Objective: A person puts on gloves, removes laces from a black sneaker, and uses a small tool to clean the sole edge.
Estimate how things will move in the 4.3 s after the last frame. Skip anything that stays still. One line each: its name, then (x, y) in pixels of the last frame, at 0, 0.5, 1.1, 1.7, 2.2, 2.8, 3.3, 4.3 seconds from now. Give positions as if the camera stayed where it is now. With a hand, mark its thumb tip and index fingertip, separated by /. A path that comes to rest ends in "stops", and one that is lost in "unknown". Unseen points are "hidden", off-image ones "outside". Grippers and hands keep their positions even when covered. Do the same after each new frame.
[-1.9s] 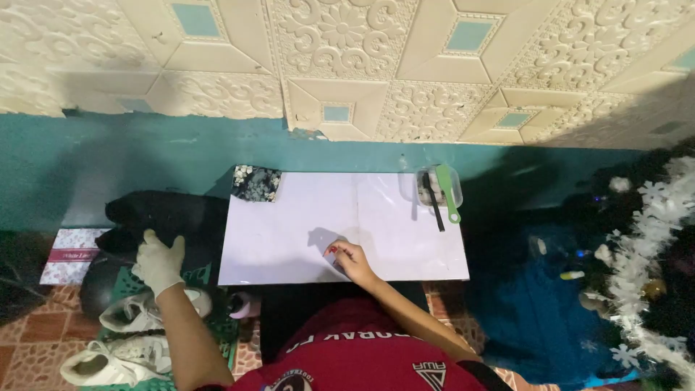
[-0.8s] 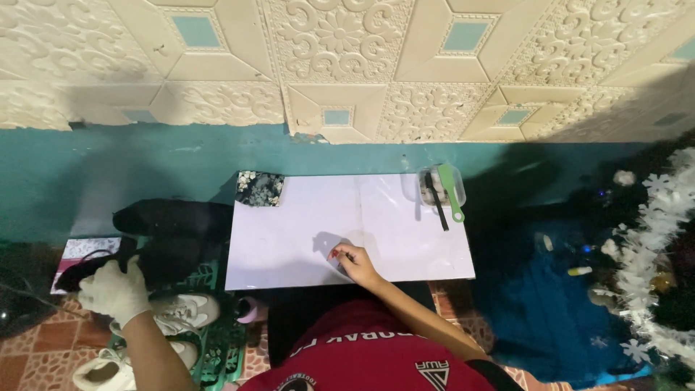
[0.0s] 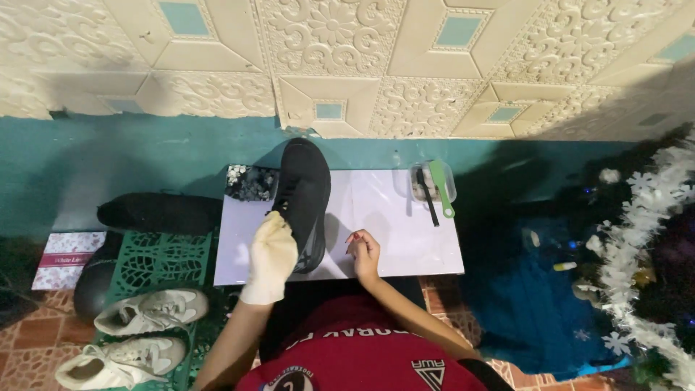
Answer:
black sneaker: (303, 201) (338, 216) (337, 222) stops
left hand: (275, 219)/(275, 216) (329, 227)/(331, 224) (318, 225)/(313, 217) (317, 230)/(313, 243) (331, 241)/(329, 256) (329, 254)/(336, 258) (322, 227)/(328, 220) (262, 221)/(248, 210)
right hand: (356, 236)/(347, 242) (363, 233)/(354, 236) (341, 221)/(342, 209) (333, 235)/(345, 231) (333, 239)/(338, 236) (420, 271)/(406, 282) (357, 236)/(344, 225) (388, 236)/(401, 241)

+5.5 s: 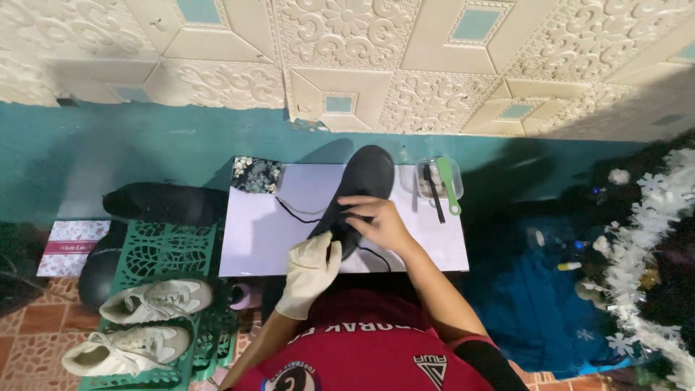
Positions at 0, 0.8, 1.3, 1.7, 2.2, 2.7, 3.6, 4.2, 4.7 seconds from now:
black sneaker: (352, 199) (347, 179) (345, 190) (339, 187) (329, 178) (336, 184) (345, 185) stops
left hand: (335, 242)/(335, 245) (334, 225)/(322, 215) (324, 235)/(315, 210) (315, 204)/(317, 203) (302, 200)/(300, 212) (315, 213)/(314, 217) (330, 219)/(326, 217) (340, 225)/(333, 224) (342, 219)/(335, 215)
right hand: (346, 221)/(343, 221) (340, 237)/(353, 226) (329, 238)/(343, 229) (352, 257)/(356, 273) (418, 275)/(417, 291) (327, 221)/(336, 218) (335, 219)/(342, 217) (352, 212)/(349, 217) (359, 216)/(354, 201)

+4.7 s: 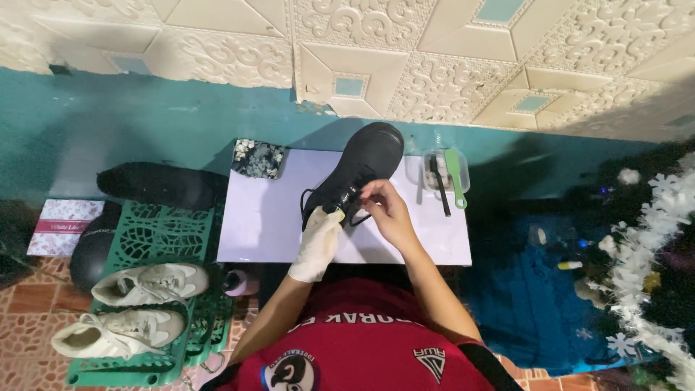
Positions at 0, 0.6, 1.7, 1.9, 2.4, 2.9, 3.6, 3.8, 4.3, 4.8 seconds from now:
left hand: (346, 210)/(340, 205) (339, 203)/(329, 200) (323, 203)/(317, 206) (322, 204)/(317, 206) (328, 211)/(324, 210) (334, 220)/(333, 216) (342, 226)/(334, 208) (340, 224)/(332, 206) (340, 223)/(335, 211) (343, 227)/(338, 217)
right hand: (364, 206)/(360, 190) (344, 223)/(348, 219) (353, 234)/(353, 231) (356, 231)/(358, 227) (351, 216)/(354, 210) (352, 212)/(352, 214) (345, 221)/(353, 208) (361, 213)/(349, 211) (368, 199)/(363, 196) (347, 221)/(349, 226)

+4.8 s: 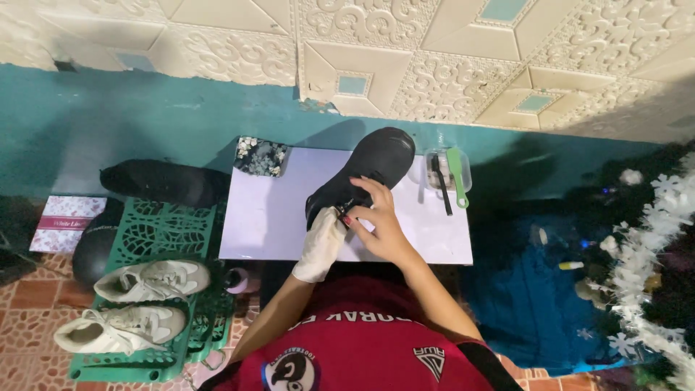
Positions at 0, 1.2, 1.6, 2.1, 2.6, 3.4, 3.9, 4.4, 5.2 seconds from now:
black sneaker: (362, 175) (359, 176) (360, 178) (339, 164) (353, 168) stops
left hand: (344, 224)/(339, 215) (324, 209)/(328, 210) (330, 200)/(333, 205) (304, 191)/(308, 193) (325, 198)/(325, 200) (327, 198)/(327, 197) (320, 195)/(321, 194) stops
right hand: (348, 217)/(350, 222) (385, 223)/(369, 223) (382, 256)/(371, 266) (365, 261)/(381, 284) (342, 199)/(345, 202) (347, 202)/(344, 200) stops

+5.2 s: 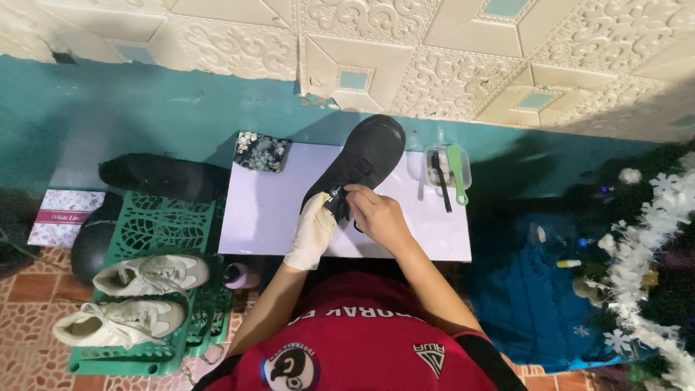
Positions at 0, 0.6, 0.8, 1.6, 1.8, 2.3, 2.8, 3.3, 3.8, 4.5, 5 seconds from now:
black sneaker: (357, 167) (359, 168) (362, 172) (363, 172) (365, 169) (370, 168) (372, 173) stops
left hand: (322, 196)/(322, 194) (323, 197)/(320, 200) (323, 194)/(320, 199) (319, 191)/(318, 197) (325, 191)/(322, 195) (337, 190)/(336, 192) (337, 191)/(337, 195) (340, 191)/(343, 194) (346, 195)/(345, 192) (345, 191)/(340, 191) (356, 198)/(348, 198)
right hand: (353, 199)/(350, 202) (349, 198)/(349, 197) (351, 197)/(349, 197) (347, 203)/(347, 203) (352, 203)/(356, 197) (359, 197)/(358, 195) (358, 194)/(359, 195) (363, 200)/(362, 199) (362, 195)/(362, 192) stops

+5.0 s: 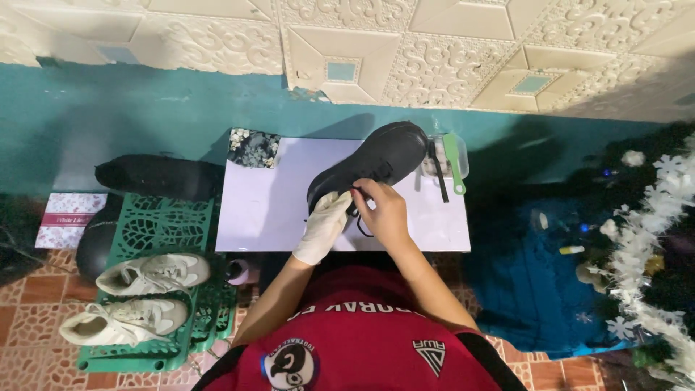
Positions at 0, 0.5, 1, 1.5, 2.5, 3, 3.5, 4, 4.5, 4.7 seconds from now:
black sneaker: (367, 167) (368, 167) (370, 169) (362, 163) (360, 159) (363, 165) (337, 191) (329, 198) stops
left hand: (350, 192)/(342, 192) (353, 202)/(350, 195) (362, 201)/(351, 197) (324, 181)/(322, 180) (328, 190)/(325, 180) (338, 192)/(336, 188) (322, 181)/(323, 178) (302, 203)/(294, 184) (315, 199)/(310, 180) (318, 196)/(311, 185)
right hand: (356, 191)/(355, 186) (361, 192)/(361, 189) (368, 180)/(368, 183) (468, 225)/(474, 222) (348, 238)/(326, 235) (358, 198)/(350, 190) (394, 183)/(395, 180) (359, 181)/(348, 175) (327, 203)/(319, 200) (326, 196)/(322, 191)

